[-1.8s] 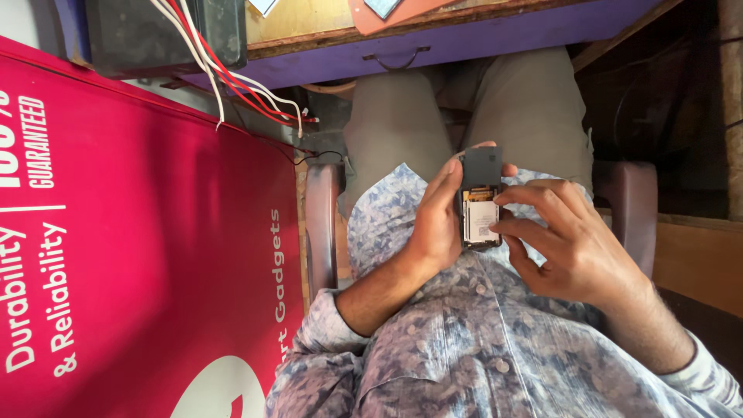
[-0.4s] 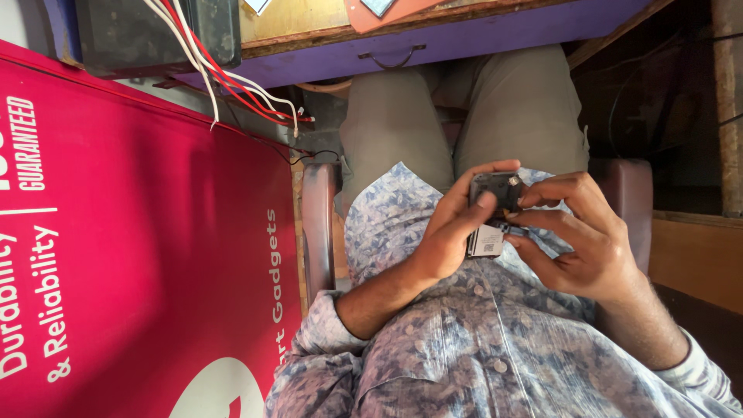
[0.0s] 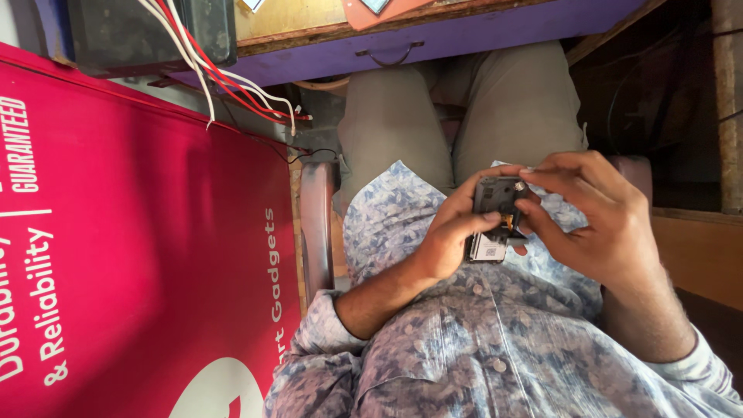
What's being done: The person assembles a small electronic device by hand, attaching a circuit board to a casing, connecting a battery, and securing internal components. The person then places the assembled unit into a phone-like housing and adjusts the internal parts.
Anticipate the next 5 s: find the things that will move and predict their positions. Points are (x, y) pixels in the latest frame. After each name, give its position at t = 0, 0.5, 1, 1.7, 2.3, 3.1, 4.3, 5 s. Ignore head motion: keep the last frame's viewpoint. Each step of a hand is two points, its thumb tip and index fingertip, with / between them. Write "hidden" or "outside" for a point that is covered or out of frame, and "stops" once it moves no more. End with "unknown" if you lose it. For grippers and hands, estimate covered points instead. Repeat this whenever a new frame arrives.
phone circuit board with speaker and wired LED: (493, 237) (510, 240) (498, 235) (514, 230) (513, 223) (507, 201) (594, 159) (525, 188)
grey plastic phone back frame: (492, 207) (501, 211) (493, 202) (480, 213) (475, 206) (464, 188) outside outside
left hand: (493, 216)/(518, 170) (492, 245)/(522, 181) (480, 210)/(511, 171) (497, 228)/(504, 167) (510, 230)/(501, 173) (501, 202)/(484, 161) outside (525, 184)/(536, 156)
right hand: (528, 205)/(534, 180) (526, 205)/(535, 196) (532, 234)/(529, 226) (549, 199)/(538, 187) (548, 191)/(540, 184) (530, 198)/(542, 147) (610, 171)/(648, 119) (545, 201)/(561, 141)

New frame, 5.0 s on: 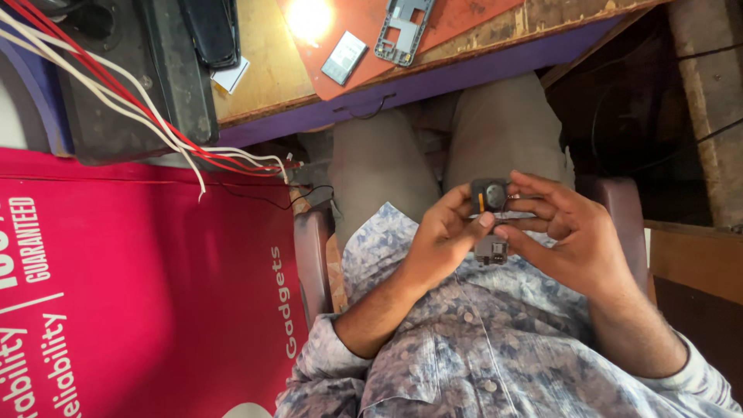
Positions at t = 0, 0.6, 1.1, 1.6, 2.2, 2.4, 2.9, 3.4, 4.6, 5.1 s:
phone circuit board with speaker and wired LED: (490, 221) (479, 242) (476, 243) (476, 244) (480, 249) (478, 253) (473, 250) (468, 248) (474, 253) (473, 253)
left hand: (489, 217)/(496, 189) (476, 237)/(489, 211) (473, 244)/(483, 212) (480, 243)/(483, 204) (490, 255)/(490, 206) (483, 252)/(490, 208) (470, 244)/(481, 205) (465, 241)/(474, 204) (494, 267)/(490, 216) (497, 269)/(490, 220)
right hand: (509, 231)/(514, 175) (519, 234)/(508, 210) (538, 238)/(537, 227) (538, 241)/(536, 231) (518, 231)/(524, 216) (526, 233)/(529, 217) (545, 241)/(546, 226) (539, 272)/(545, 263) (509, 236)/(512, 223) (512, 238)/(512, 221)

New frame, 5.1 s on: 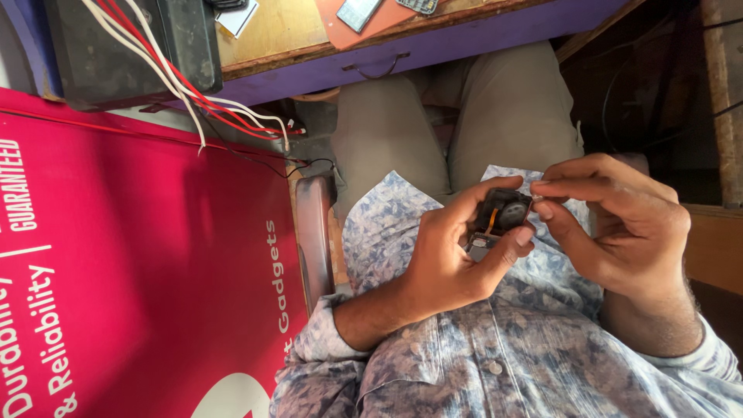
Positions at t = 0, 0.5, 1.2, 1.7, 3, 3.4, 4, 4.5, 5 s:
left hand: (523, 236)/(518, 184) (521, 231)/(521, 187) (529, 232)/(522, 198) (530, 229)/(525, 197) (535, 230)/(534, 201) (496, 201)/(518, 181) (521, 213)/(526, 181) (526, 218)/(534, 199) (531, 222)/(530, 211)
right hand: (541, 204)/(543, 184) (549, 201)/(544, 184) (548, 211)/(550, 189) (539, 207)/(542, 188) (551, 211)/(543, 184) (532, 211)/(539, 176) (553, 187)/(550, 178) (539, 196)/(538, 181) (541, 203)/(536, 186)

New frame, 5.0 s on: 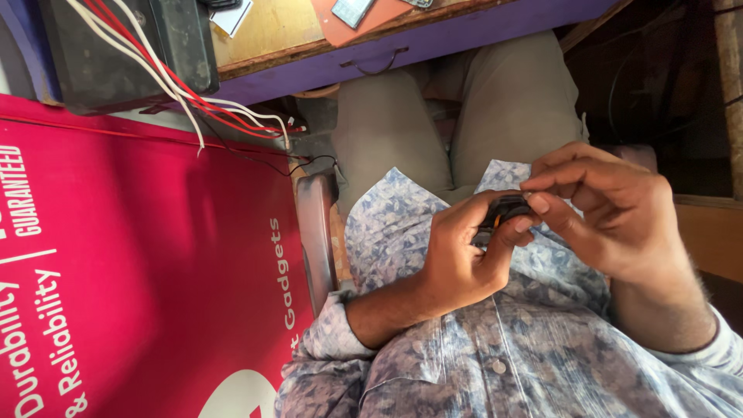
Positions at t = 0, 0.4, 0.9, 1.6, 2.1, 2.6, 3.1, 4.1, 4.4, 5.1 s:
phone circuit board with speaker and wired LED: (503, 216) (500, 215) (498, 214) (497, 222) (505, 231) (508, 227) (506, 229) (504, 228) (502, 229) (504, 214)
left hand: (529, 221)/(528, 209) (523, 219)/(530, 201) (518, 214)/(525, 193) (500, 206)/(514, 210) (496, 199)/(517, 210) (508, 217)/(528, 206) (531, 241)/(534, 218) (531, 240)/(534, 212) (531, 241)/(532, 221) (530, 222)/(528, 200)
right hand: (539, 201)/(534, 184) (549, 203)/(535, 181) (537, 193)/(533, 181) (523, 208)/(521, 192) (529, 209)/(523, 190) (537, 205)/(532, 184) (542, 221)/(539, 192) (546, 208)/(536, 193) (545, 213)/(536, 198) (541, 213)/(531, 195)

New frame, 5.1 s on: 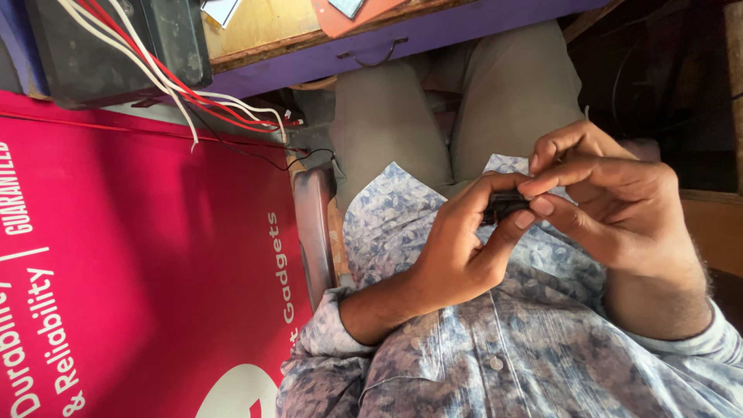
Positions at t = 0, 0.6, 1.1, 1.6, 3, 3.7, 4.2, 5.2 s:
phone circuit board with speaker and wired LED: (505, 208) (483, 183) (467, 178) (464, 175) (457, 180) (480, 182) (488, 202) (475, 188)
black phone front housing with keypad: hidden hidden hidden hidden hidden (435, 177) (455, 203) (463, 189)
left hand: (531, 216)/(529, 193) (501, 186)/(507, 169) (475, 161)/(481, 147) (473, 155)/(479, 139) (451, 162)/(461, 140) (396, 150)/(449, 146) (427, 177)/(477, 162) (421, 172)/(486, 152)
right hand: (542, 207)/(532, 188) (560, 134)/(559, 99) unknown

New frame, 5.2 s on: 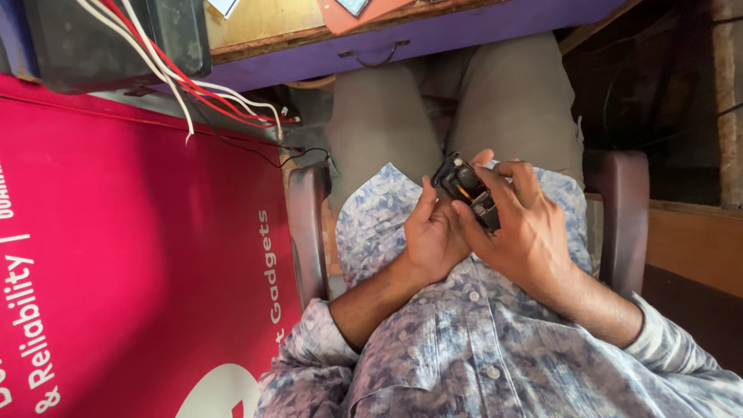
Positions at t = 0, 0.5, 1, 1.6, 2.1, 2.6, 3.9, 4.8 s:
left hand: (422, 175)/(487, 159) (420, 170)/(491, 162) (402, 161)/(481, 152) (415, 173)/(479, 158) (417, 174)/(478, 155) (419, 176)/(478, 155) (434, 172)/(491, 159) (418, 164)/(482, 157)
right hand: (461, 209)/(478, 166) (464, 215)/(486, 167) (496, 229)/(508, 191) (489, 227)/(496, 201) (482, 233)/(491, 200) (486, 235)/(498, 192) (499, 199)/(493, 183) (503, 205)/(498, 183)

